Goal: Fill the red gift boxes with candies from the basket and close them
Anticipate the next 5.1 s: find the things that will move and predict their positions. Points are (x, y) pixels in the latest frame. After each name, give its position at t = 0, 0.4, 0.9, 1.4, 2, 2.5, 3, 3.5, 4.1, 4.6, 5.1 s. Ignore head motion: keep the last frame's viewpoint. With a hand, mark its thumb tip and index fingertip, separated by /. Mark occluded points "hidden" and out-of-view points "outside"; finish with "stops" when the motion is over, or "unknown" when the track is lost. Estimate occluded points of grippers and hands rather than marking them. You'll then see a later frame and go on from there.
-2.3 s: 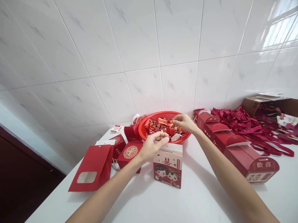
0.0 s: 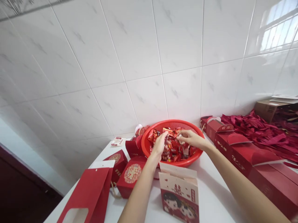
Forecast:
handful of wrapped candies: hidden hidden hidden hidden hidden (171, 137) (179, 133) (180, 132) (179, 132) (178, 133) (177, 135)
left hand: (167, 131)/(169, 138) (163, 131)/(168, 138) (174, 136)/(169, 136) (174, 134)/(170, 135) (167, 132)/(169, 136) (174, 136)/(173, 134) (161, 136)/(162, 138) (168, 137)/(167, 136) (164, 129)/(165, 131) (167, 130)/(167, 133) (169, 132)/(167, 131)
right hand: (176, 138)/(179, 140) (185, 144)/(179, 140) (189, 156)/(180, 147) (180, 141)/(177, 140) (188, 158)/(177, 148) (171, 140)/(171, 138) (178, 134)/(181, 133) (179, 134)/(181, 134) (178, 132)/(178, 135) (177, 134)/(178, 135) (175, 138)/(176, 138)

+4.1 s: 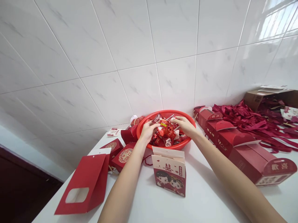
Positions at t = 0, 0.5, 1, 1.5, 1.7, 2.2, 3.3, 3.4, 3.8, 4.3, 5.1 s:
handful of wrapped candies: (171, 120) (170, 121) (169, 123) (168, 120) (168, 120) (177, 116) (176, 116) (176, 116) (176, 117) (170, 118) (166, 119)
left hand: (157, 118)/(159, 120) (160, 118)/(160, 122) (161, 120)/(160, 120) (154, 118)/(155, 118) (159, 118)/(161, 120) (158, 120)/(158, 120) (163, 119)/(162, 119) (162, 118)/(162, 118) (161, 115)/(161, 115) (163, 120)/(159, 115) (160, 129)/(160, 124)
right hand: (170, 120)/(171, 123) (169, 122)/(171, 123) (167, 125)/(168, 126) (170, 120)/(170, 121) (170, 119)/(169, 120) (177, 112)/(179, 113) (176, 113)/(177, 114) (176, 113)/(177, 114) (175, 113)/(176, 114) (169, 116)/(170, 119) (162, 121)/(164, 119)

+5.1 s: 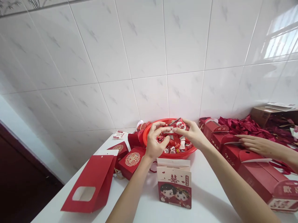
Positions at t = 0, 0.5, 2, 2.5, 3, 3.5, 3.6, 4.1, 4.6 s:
gift box with cartoon couple: (174, 184) (174, 184) (175, 182) (175, 182) (175, 181) (177, 176) (178, 176) (179, 175) (225, 144)
handful of wrapped candies: (176, 127) (178, 127) (178, 152) (182, 150) hidden hidden hidden hidden hidden
left hand: (169, 135)/(170, 130) (171, 131)/(165, 123) (175, 177)/(173, 166) (174, 178)/(174, 160) (175, 172)/(175, 161) (166, 162)/(174, 157) (165, 162)/(172, 163) (169, 165)/(173, 169) (123, 138)/(123, 137)
right hand: (172, 128)/(173, 126) (174, 131)/(174, 125) (178, 162)/(182, 158) (175, 162)/(180, 158) (175, 153)/(172, 148) (181, 152)/(188, 152) (181, 151)/(192, 155) (186, 154)/(190, 157) (233, 135)/(227, 135)

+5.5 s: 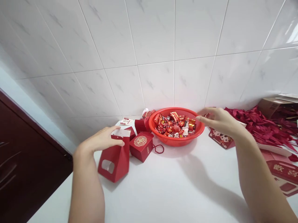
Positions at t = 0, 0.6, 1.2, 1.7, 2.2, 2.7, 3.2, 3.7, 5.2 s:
red gift box with window: hidden (176, 150) (181, 152) (181, 155) stops
handful of wrapped candies: hidden hidden hidden hidden hidden hidden hidden (177, 121) (182, 118)
right hand: (199, 116)/(199, 118) (182, 129)/(193, 137) (188, 135)/(197, 139) (183, 118)/(183, 120) (182, 122)/(181, 121) (181, 116)/(182, 118) (179, 119)/(179, 119) (181, 125)/(179, 119) (182, 121)/(181, 116)

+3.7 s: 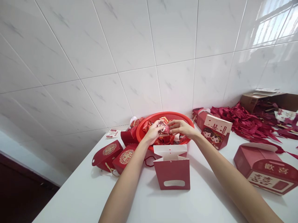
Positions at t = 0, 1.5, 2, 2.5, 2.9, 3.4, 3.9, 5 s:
handful of wrapped candies: (165, 129) (170, 126) (182, 112) (181, 113) (180, 114) (179, 115) (178, 115) (172, 120)
left hand: (166, 127)/(165, 121) (172, 121)/(175, 120) (181, 136)/(179, 136) (163, 126)/(161, 124) (173, 148)/(177, 141) (165, 133)/(163, 131) (163, 120)/(162, 121) (167, 123)/(167, 123)
right hand: (170, 133)/(168, 127) (169, 129)/(168, 123) (178, 113)/(183, 114) (177, 115)/(179, 116) (176, 115)/(178, 116) (175, 116)/(178, 116) (174, 117)/(176, 118) (171, 120)/(172, 119)

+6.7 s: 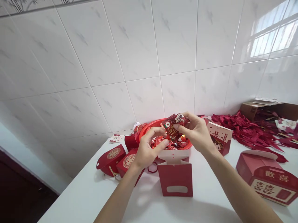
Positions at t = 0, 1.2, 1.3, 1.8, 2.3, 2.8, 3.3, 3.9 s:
left hand: (167, 141)/(166, 137) (174, 163)/(176, 152) (173, 159)/(174, 153) (167, 157)/(170, 157) (169, 162)/(173, 165) (170, 164)/(176, 168) (173, 166)/(177, 171) (175, 157)/(178, 154)
right hand: (173, 125)/(176, 123) (169, 146)/(171, 148) (172, 143)/(173, 145) (180, 143)/(183, 145) (185, 158)/(191, 154) (182, 164)/(192, 155) (181, 161)/(194, 156) (183, 165)/(195, 160)

